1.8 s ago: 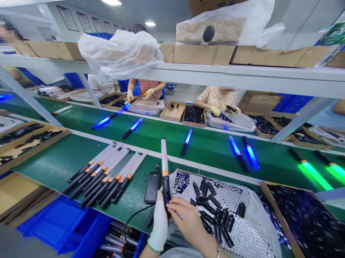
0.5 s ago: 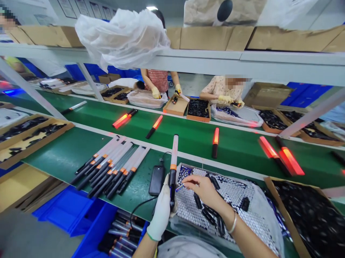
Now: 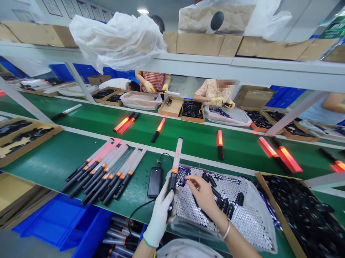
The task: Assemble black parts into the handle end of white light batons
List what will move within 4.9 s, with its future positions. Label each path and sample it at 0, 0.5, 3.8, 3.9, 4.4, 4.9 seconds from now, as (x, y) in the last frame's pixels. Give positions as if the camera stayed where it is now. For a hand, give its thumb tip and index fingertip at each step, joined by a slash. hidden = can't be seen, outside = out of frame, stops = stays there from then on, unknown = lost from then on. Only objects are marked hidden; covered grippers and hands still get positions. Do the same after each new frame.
white light baton with black handle: (175, 171) (174, 172) (226, 170) (226, 171) (233, 171) (227, 173)
black plastic battery cover: hidden hidden hidden hidden (274, 184) (233, 205)
left hand: (175, 190)/(169, 180) (173, 189)/(167, 180) (234, 190)/(215, 179) (234, 189)/(214, 180) (234, 187)/(220, 179) (217, 190)/(216, 181)
right hand: (188, 181)/(184, 180) (183, 183)/(180, 182) (279, 185)/(272, 183) (277, 186)/(272, 185) (284, 187)/(279, 178) (237, 206)/(234, 196)

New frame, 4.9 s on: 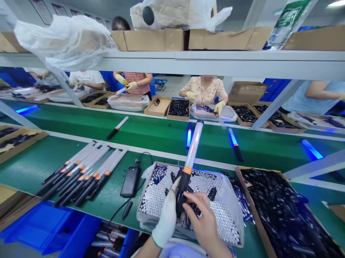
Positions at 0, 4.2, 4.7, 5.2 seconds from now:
white light baton with black handle: (188, 170) (175, 165) (185, 162) (195, 159)
black plastic battery cover: (183, 201) (247, 178) hidden hidden
left hand: (172, 188)/(179, 179) (176, 190)/(168, 180) unknown
right hand: (187, 203)/(184, 193) (245, 182)/(249, 174) (260, 171)/(257, 165) (256, 164)/(253, 157)

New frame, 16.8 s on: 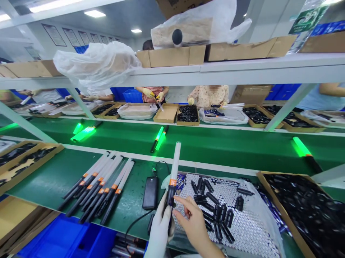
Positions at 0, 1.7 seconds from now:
white light baton with black handle: (173, 183) (230, 178)
left hand: (167, 206)/(170, 204) (231, 195)/(216, 188)
right hand: (176, 209)/(173, 200) (277, 190)/(268, 179)

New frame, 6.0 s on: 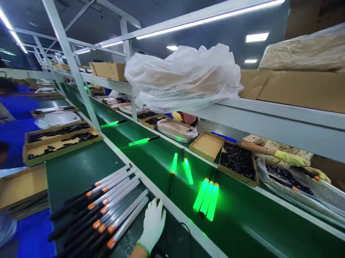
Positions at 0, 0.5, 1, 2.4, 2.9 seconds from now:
white light baton with black handle: (119, 235) outside outside hidden outside
left hand: (157, 209)/(160, 198) outside outside unknown

